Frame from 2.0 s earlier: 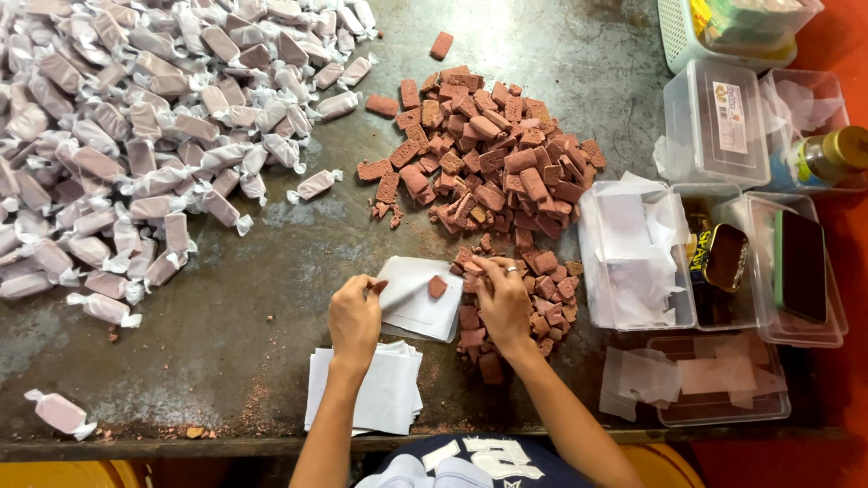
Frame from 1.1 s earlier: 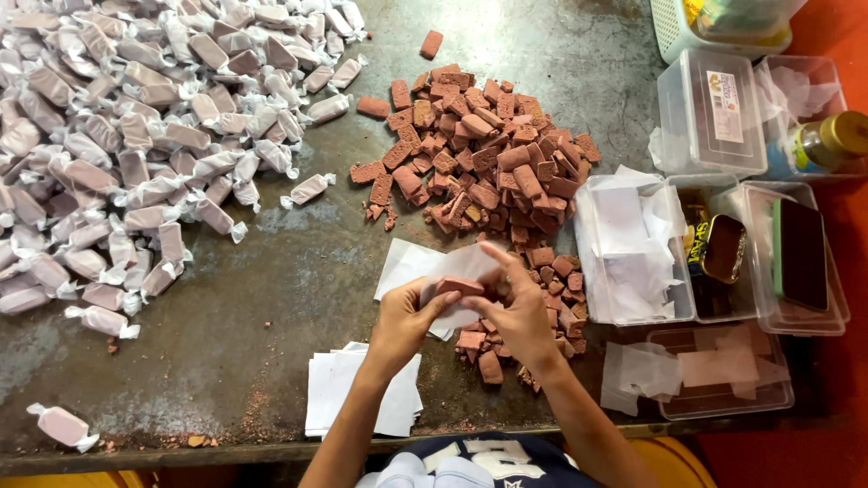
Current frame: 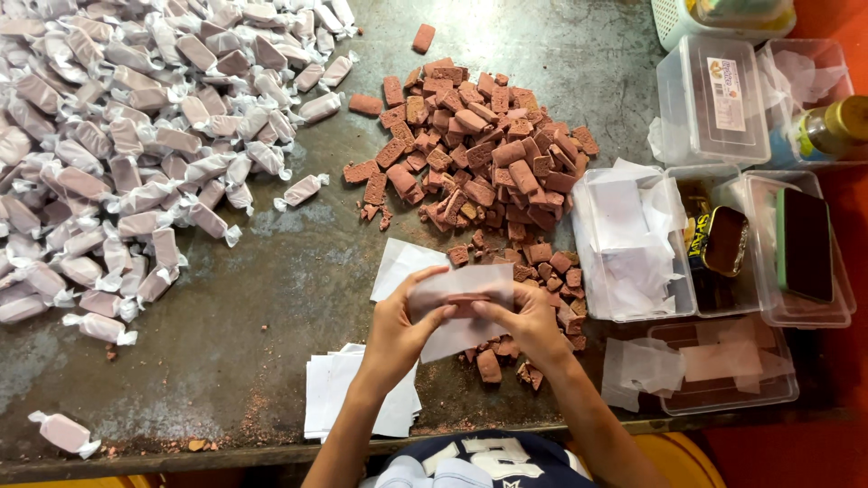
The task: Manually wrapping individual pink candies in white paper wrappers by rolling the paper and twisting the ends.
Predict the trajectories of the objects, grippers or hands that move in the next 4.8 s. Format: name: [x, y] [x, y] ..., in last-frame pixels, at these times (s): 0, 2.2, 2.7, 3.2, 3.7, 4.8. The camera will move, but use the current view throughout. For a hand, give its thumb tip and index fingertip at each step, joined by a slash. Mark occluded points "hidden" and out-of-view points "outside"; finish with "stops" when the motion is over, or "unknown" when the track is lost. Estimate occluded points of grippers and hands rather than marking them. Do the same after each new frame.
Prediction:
pink candy: [464, 300] [462, 342] hidden hidden hidden hidden
white paper wrapper: [461, 309] [462, 342] hidden hidden hidden hidden
pink candy: hidden hidden [529, 194] [501, 209] [470, 262] [469, 284]
white paper wrapper: hidden [421, 287] [421, 287] [402, 268] [392, 252] [392, 262]
left hand: [453, 310]/[445, 266] [443, 351]/[427, 361] [398, 287]/[395, 273] [368, 265]/[370, 258] [388, 270]/[387, 255] [363, 264]/[372, 250]
right hand: [472, 307]/[470, 295] [476, 316]/[493, 319] [529, 199]/[524, 201] [502, 218]/[508, 202] [491, 261]/[488, 251] [469, 282]/[468, 281]

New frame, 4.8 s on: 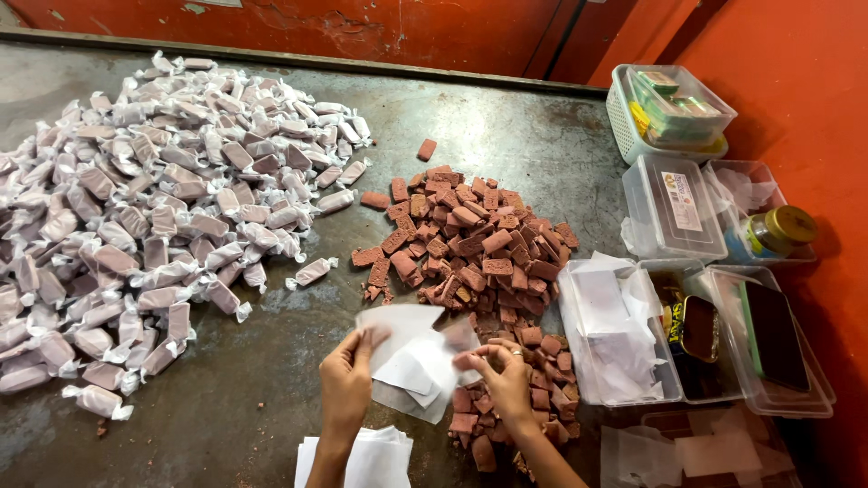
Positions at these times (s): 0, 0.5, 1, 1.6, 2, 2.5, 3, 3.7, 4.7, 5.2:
pink candy: [467, 361] [443, 341] [458, 350] [457, 351] [462, 351] [478, 349] [463, 376] [462, 400] hidden hidden
white paper wrapper: [400, 332] [441, 343] [457, 352] [458, 350] [463, 354] [474, 357] [462, 375] [463, 400] hidden hidden
left hand: [371, 335]/[379, 323] [434, 350]/[422, 324] [445, 361]/[427, 313] [448, 359]/[434, 334] [453, 363]/[440, 339] [415, 369]/[411, 324] [448, 378]/[437, 386] [454, 413]/[450, 396] [387, 360]/[368, 335] [396, 330]/[391, 338]
right hand: [467, 359]/[466, 358] [460, 345]/[466, 334] [462, 364]/[459, 343] [470, 364]/[467, 346] [474, 360]/[465, 343] [487, 354]/[484, 339] [458, 402]/[485, 317] [471, 409]/[475, 394] [474, 346]/[469, 346] [519, 272]/[517, 263]

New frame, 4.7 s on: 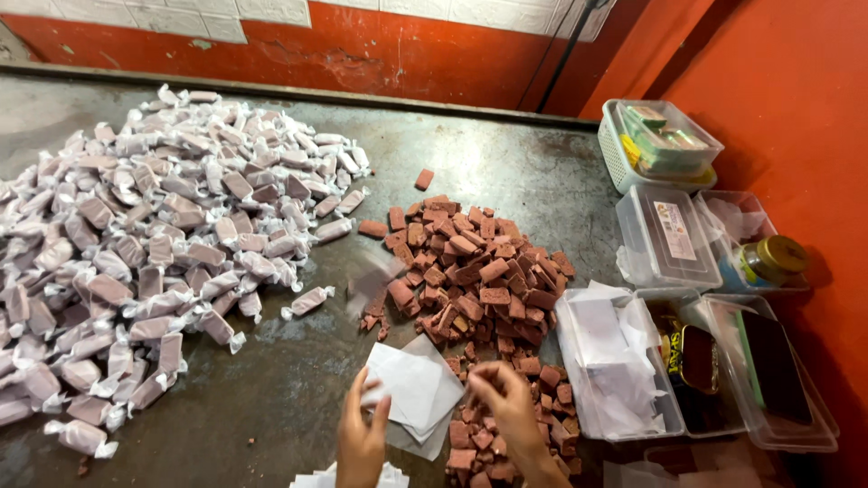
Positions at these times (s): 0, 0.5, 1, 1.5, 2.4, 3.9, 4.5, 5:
pink candy: hidden [520, 305] [454, 384] [463, 388] [467, 395] [410, 392] hidden hidden
white paper wrapper: [401, 384] [413, 379] [450, 363] [469, 392] [467, 390] [405, 387] hidden hidden
white paper wrapper: hidden hidden hidden hidden hidden [392, 368] [395, 382] [414, 388]
left hand: [385, 394]/[366, 368] [395, 362]/[389, 370] [442, 374]/[443, 367] [456, 394]/[445, 392] [457, 403]/[447, 414] [367, 393]/[391, 408] [355, 377]/[358, 376] [372, 393]/[352, 363]
right hand: [474, 380]/[469, 380] [518, 304]/[516, 295] [470, 378]/[479, 344] [479, 394]/[470, 386] [508, 385]/[496, 369] [440, 369]/[425, 391] [418, 329]/[417, 315] [499, 399]/[492, 390]

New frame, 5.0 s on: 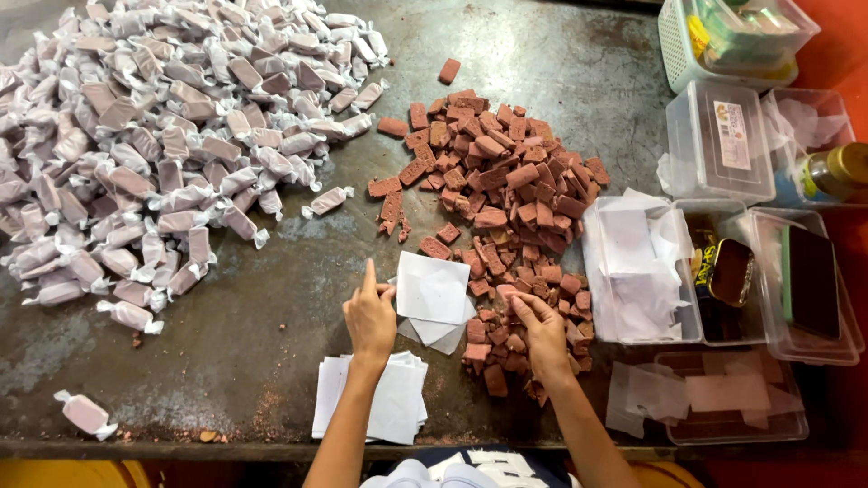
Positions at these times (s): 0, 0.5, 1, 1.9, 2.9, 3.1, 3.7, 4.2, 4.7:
pink candy: [509, 293] [503, 293] [502, 293] [475, 317] [501, 285] [501, 292] [519, 294] [504, 299] [488, 303]
white paper wrapper: [433, 287] [432, 290] [431, 286] [446, 329] [502, 289] [506, 293] [522, 295] [506, 296] [484, 300]
left hand: [392, 291]/[372, 263] [399, 289]/[395, 293] [396, 289]/[395, 294] [444, 311]/[448, 300] [503, 290]/[485, 247] [497, 291]/[481, 252] [447, 300]/[416, 247] [504, 299]/[482, 302] [487, 305]/[444, 258]
right hand: [517, 300]/[510, 292] [495, 312]/[486, 307] [495, 311]/[486, 305] [493, 332]/[485, 309] [508, 292]/[514, 278] [508, 303]/[521, 287] [536, 295]/[530, 291] [508, 315]/[551, 233] [516, 380]/[524, 303]

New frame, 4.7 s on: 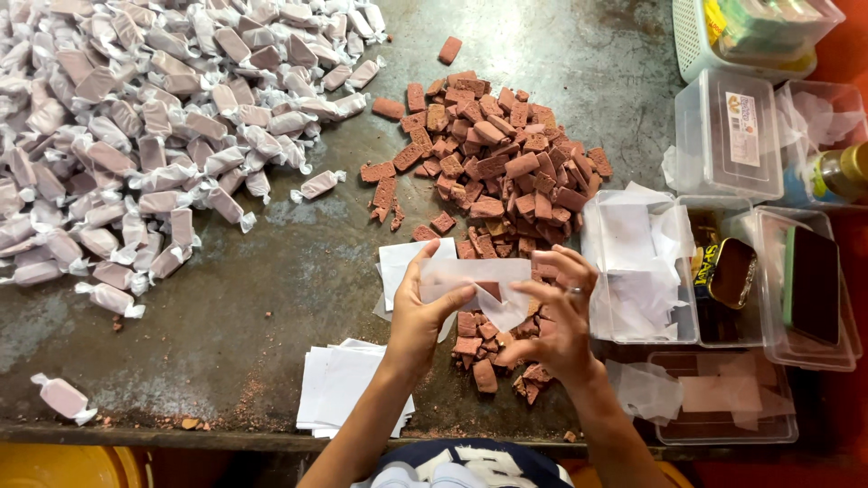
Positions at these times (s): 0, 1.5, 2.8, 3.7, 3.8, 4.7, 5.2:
pink candy: [480, 290] [469, 341] [301, 177] stops
white paper wrapper: [476, 287] [469, 341] [301, 177] stops
white paper wrapper: hidden [419, 270] [418, 271] [420, 275] [419, 272] [405, 253] [415, 265]
left hand: [478, 292]/[436, 242] [462, 361]/[443, 368] [394, 270]/[379, 265] [397, 279]/[383, 263] [395, 276]/[384, 262] [370, 263]/[355, 245] [370, 258]/[375, 250]
right hand: [504, 370]/[516, 292] [480, 326]/[494, 326] [489, 260]/[493, 253] [504, 308]/[494, 318] [502, 311]/[494, 321] [499, 308]/[493, 316] [485, 323]/[486, 311]

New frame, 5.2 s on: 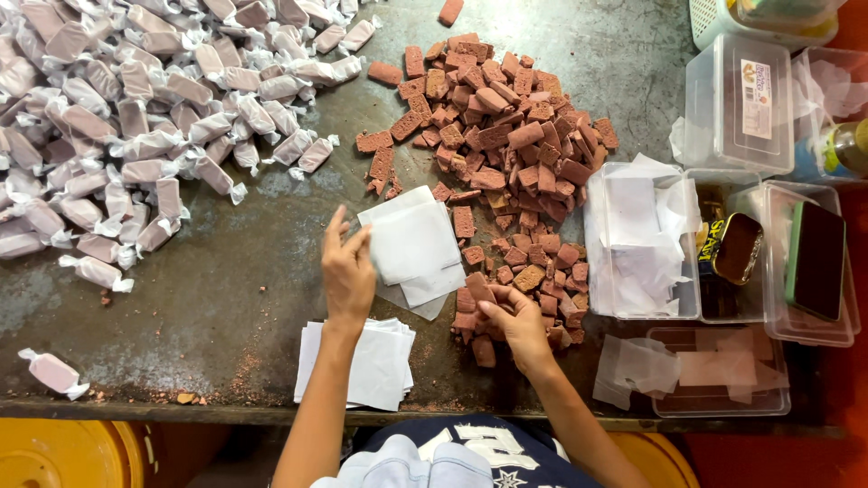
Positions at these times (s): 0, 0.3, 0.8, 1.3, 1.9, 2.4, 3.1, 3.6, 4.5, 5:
pink candy: [480, 289] [462, 276] [467, 289] [466, 281] [464, 289] [471, 296] [479, 301] [473, 307] [477, 314] [489, 324]
white paper wrapper: [412, 243] [464, 273] [468, 283] [467, 277] [462, 288] [474, 301] [481, 304] [475, 302] [478, 312] [489, 324]
left hand: [365, 236]/[370, 228] [439, 264]/[435, 262] [455, 287]/[433, 232] [460, 297]/[445, 254] [459, 294]/[460, 282] [460, 309]/[462, 263] [471, 316]/[474, 309] [462, 302]/[445, 304] [473, 327]/[467, 301] [472, 330]/[469, 324]
right hand: [483, 302]/[485, 290] [469, 286]/[476, 269] [479, 276]/[483, 288] [483, 281]/[488, 270] [478, 298]/[478, 288] [482, 298]/[479, 285] [496, 307]/[493, 298] [498, 315]/[506, 323] [494, 319]/[519, 264] [498, 324]/[500, 310]

